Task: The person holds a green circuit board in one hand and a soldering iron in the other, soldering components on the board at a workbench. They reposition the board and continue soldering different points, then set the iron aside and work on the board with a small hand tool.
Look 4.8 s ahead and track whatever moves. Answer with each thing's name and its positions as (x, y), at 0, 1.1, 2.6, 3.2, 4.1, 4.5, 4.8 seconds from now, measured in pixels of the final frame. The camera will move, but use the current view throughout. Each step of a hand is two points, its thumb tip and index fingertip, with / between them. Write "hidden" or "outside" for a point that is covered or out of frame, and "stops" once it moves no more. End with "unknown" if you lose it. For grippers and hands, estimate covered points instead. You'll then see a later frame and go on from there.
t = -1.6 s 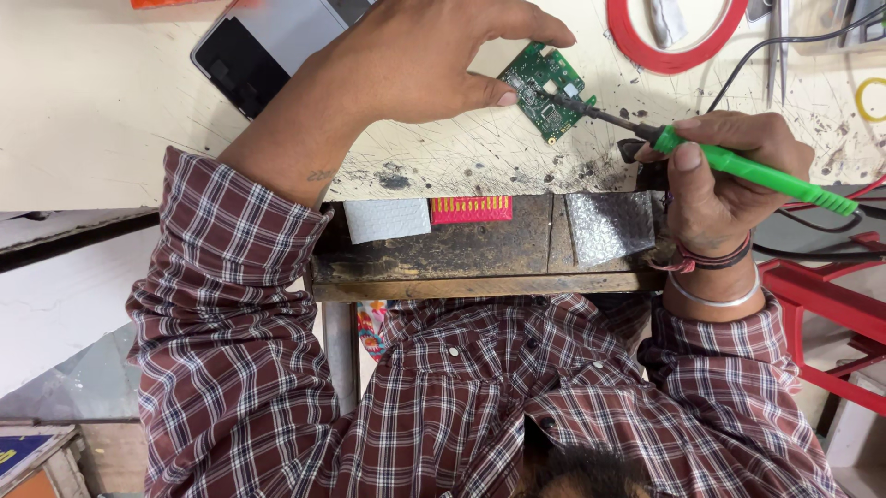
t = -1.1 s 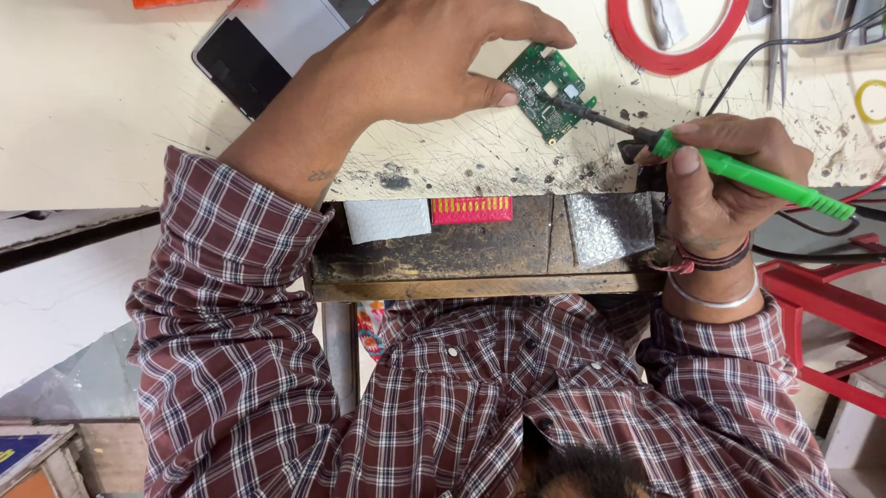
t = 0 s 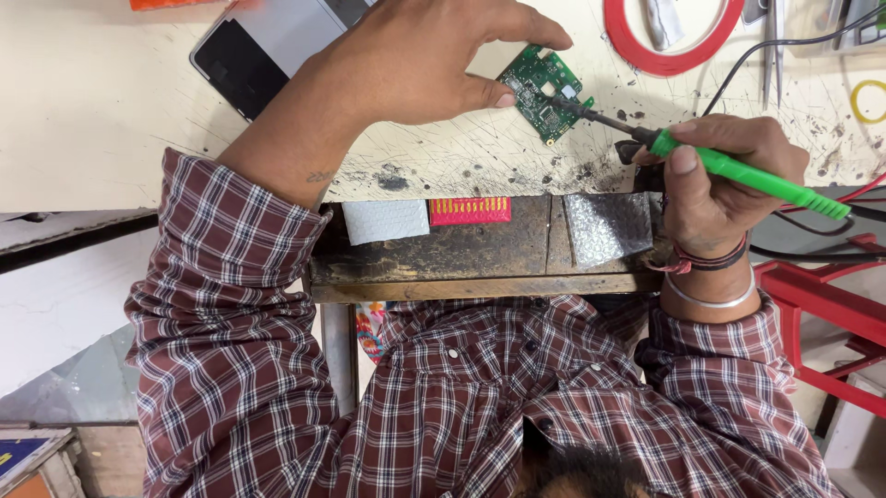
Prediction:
right hand: (683, 141)/(693, 128) (673, 146)/(683, 133) stops

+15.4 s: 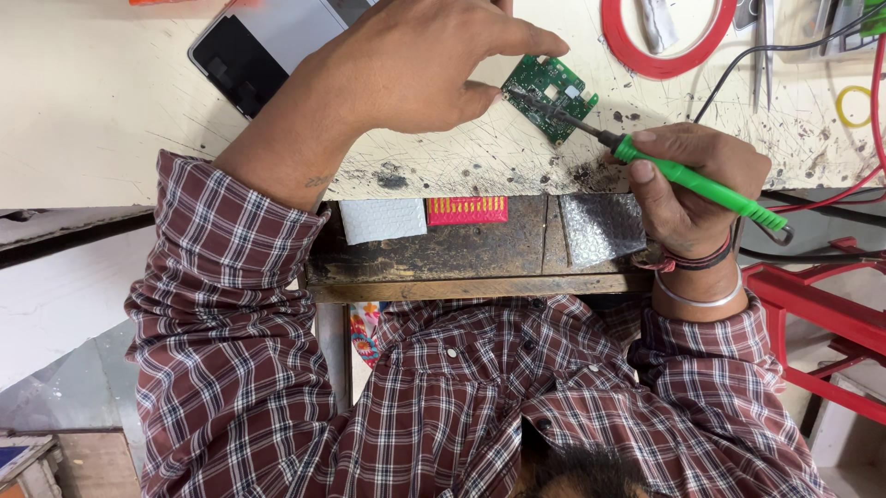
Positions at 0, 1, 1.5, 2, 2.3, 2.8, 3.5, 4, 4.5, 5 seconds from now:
right hand: (638, 150)/(653, 137) (638, 150)/(652, 138) (644, 147)/(658, 134) (650, 148)/(661, 135) (655, 147)/(665, 134) (656, 148)/(665, 135) (655, 151)/(664, 137) (651, 152)/(663, 139) (639, 155)/(659, 145) (642, 155)/(660, 146)

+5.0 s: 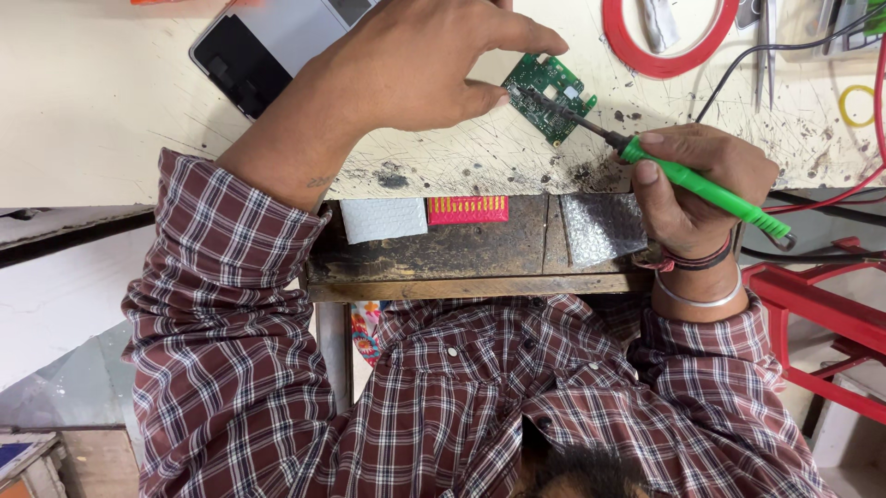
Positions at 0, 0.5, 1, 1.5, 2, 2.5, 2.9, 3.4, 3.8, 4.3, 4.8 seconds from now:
green-handled soldering iron: (656, 165) (657, 164) (657, 165) (656, 167) (644, 175) (628, 181) (614, 187) (644, 185) stops
right hand: (644, 152)/(662, 142) (642, 153)/(663, 141) (644, 152)/(662, 142) (643, 155)/(664, 146) (629, 163)/(642, 151) (608, 178)/(619, 165) (605, 174)/(608, 172) (628, 173)/(638, 165) (624, 169)/(641, 158) (622, 168)/(638, 160) (626, 163)/(642, 157)

